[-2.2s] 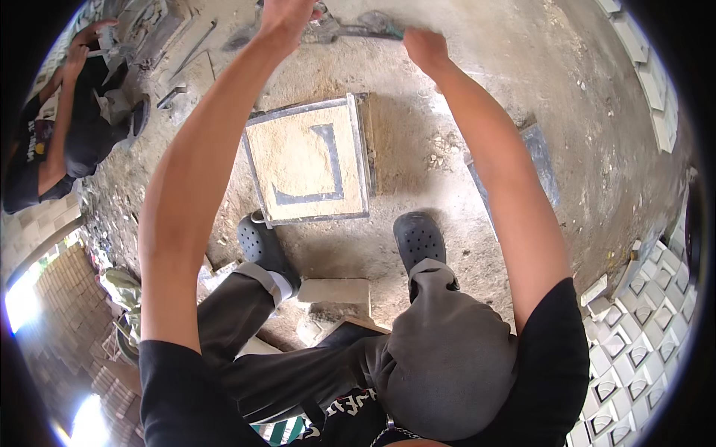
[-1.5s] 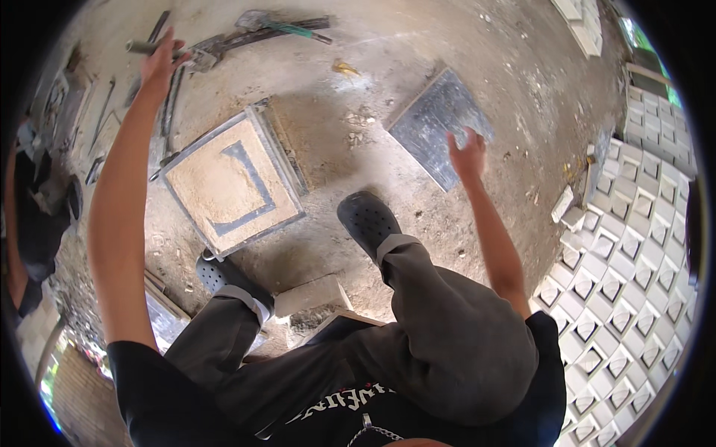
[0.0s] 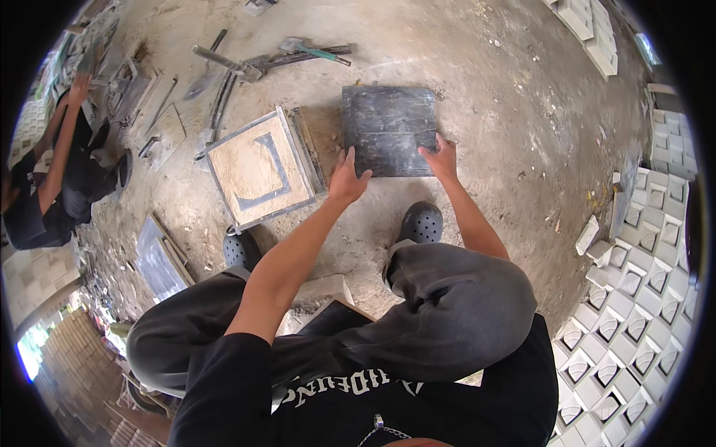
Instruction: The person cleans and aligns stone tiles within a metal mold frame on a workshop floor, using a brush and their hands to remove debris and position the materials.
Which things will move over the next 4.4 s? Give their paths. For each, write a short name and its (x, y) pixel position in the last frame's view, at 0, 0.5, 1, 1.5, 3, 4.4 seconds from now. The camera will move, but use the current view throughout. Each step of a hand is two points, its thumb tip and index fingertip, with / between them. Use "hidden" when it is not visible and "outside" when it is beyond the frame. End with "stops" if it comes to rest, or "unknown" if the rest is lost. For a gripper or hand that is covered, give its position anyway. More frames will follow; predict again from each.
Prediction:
square metal block mold with green sides: (261, 169) (261, 169) (267, 167) (265, 171) (270, 170) (333, 139)
left hand: (368, 174)/(344, 147) (321, 150)/(314, 133) (210, 160)/(230, 163) (210, 151)/(231, 147) (208, 134)/(218, 130) (292, 68)/(268, 72)
right hand: (419, 150)/(439, 134) (417, 124)/(421, 100) (313, 163)/(329, 165) (314, 182)/(320, 184) (339, 173)/(327, 174) (379, 144)/(377, 154)

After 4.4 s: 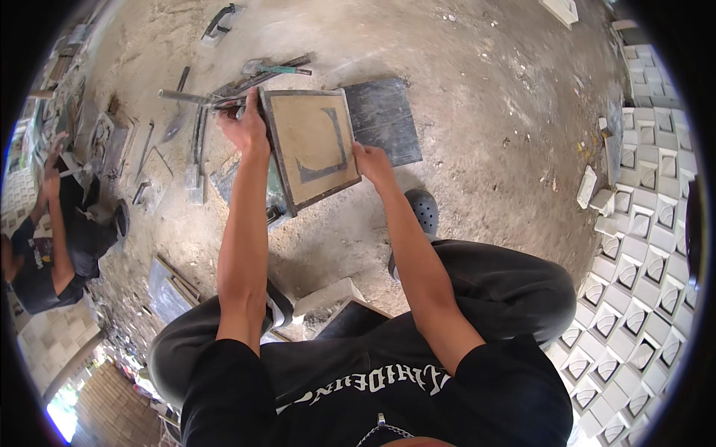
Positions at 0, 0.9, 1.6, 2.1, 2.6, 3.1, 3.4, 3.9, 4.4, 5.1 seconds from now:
square metal block mold with green sides: (308, 149) (305, 146) (323, 135) (325, 139) (340, 134) (348, 130) (349, 134) (363, 135) (383, 121) (368, 119)
left hand: (255, 90)/(234, 99) (257, 95)/(238, 102) (308, 73)/(299, 68) (299, 167)/(326, 165) (324, 159)/(347, 157) (312, 139)/(327, 154) (303, 117)/(313, 132) (304, 112)/(318, 125) (303, 106)/(316, 117) (308, 94)/(306, 119)
right hand: (355, 143)/(356, 153) (256, 220)/(257, 215) (303, 207)/(314, 206) (309, 204)/(314, 205) (316, 203)/(321, 204) (355, 181)/(350, 198) (367, 181)/(357, 197) (401, 184)/(383, 198) (461, 170)/(441, 179) (445, 151)/(441, 161)

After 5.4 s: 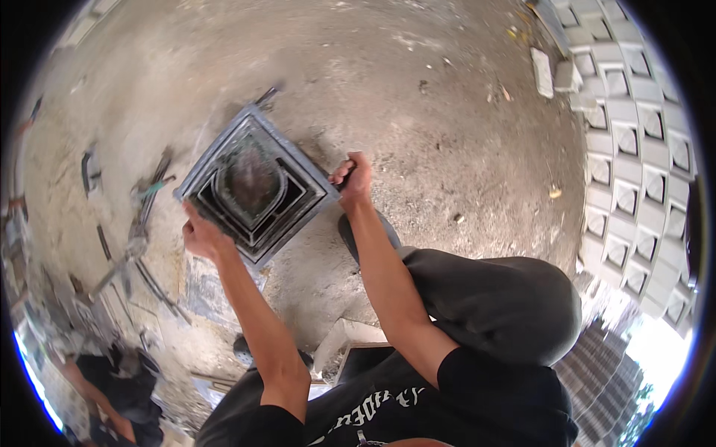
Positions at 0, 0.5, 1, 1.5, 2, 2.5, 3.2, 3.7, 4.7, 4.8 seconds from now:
square metal block mold with green sides: (256, 184) (270, 172) (271, 165) (267, 174) (268, 176) (268, 184) (285, 166) (283, 171) (250, 207) (250, 207)
left hand: (185, 203)/(204, 219) (179, 223)/(195, 219) (216, 209)/(221, 199) (182, 186)/(199, 166) (186, 181)/(206, 171) (182, 187)/(201, 179) (225, 207)/(229, 206) (227, 212)/(229, 209) (199, 241)/(211, 224) (198, 241)/(212, 222)
right hand: (352, 152)/(352, 167) (362, 133)/(354, 146) (294, 85)/(297, 103) (287, 75)/(270, 101) (273, 87)/(256, 104) (270, 89)/(256, 107) (325, 116)/(312, 124) (324, 120)/(311, 131) (265, 151)/(256, 155) (267, 151)/(258, 155)

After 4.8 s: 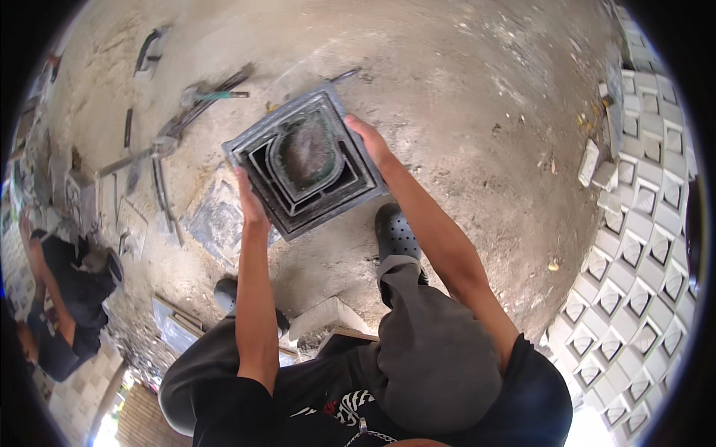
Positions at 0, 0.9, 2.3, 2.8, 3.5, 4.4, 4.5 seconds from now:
square metal block mold with green sides: (305, 160) (300, 160) (305, 153) (309, 147) stops
left hand: (238, 170)/(256, 158) (250, 218)/(273, 216) (271, 201)/(281, 185) (273, 187)/(272, 187) (328, 207)/(259, 181) stops
right hand: (350, 118)/(335, 117) (405, 151)/(397, 156) (395, 154)/(382, 169) (424, 163)/(431, 145) (388, 188)/(394, 178) (386, 177)/(379, 160) (385, 177)/(380, 161)

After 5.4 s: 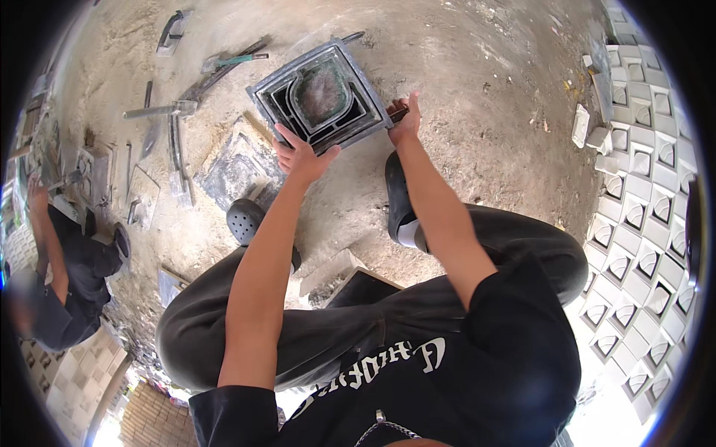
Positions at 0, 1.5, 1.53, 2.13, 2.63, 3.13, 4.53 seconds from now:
square metal block mold with green sides: (320, 99) (318, 101) (318, 101) (317, 105) (309, 107) stops
right hand: (418, 95)/(399, 101) (391, 145)/(392, 139) (390, 144)/(389, 138) (387, 138)/(380, 128) (439, 95)/(429, 99) (398, 133)/(392, 128) (388, 121)/(390, 117)

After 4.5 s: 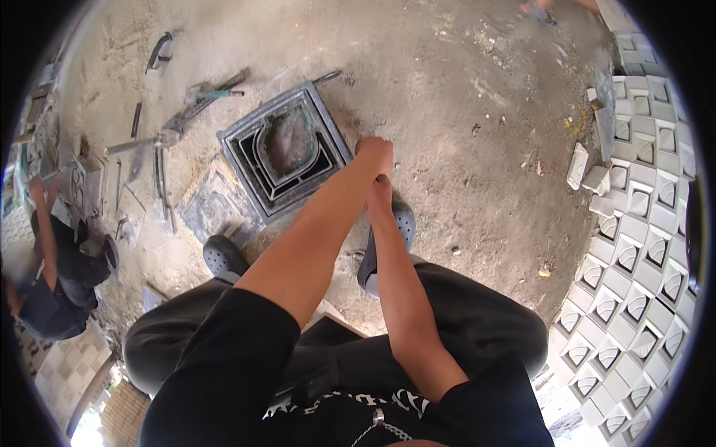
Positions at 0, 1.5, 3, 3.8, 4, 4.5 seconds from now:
left hand: (389, 161)/(384, 153) (382, 170)/(389, 179) (329, 81)/(322, 74) (328, 76)/(313, 85) (326, 75)/(311, 81) (337, 64)/(323, 81)
right hand: (364, 164)/(368, 159) (379, 175)/(377, 168) (346, 64)/(339, 60) (336, 71)/(331, 72) (333, 68)/(330, 70) (351, 65)/(343, 68)

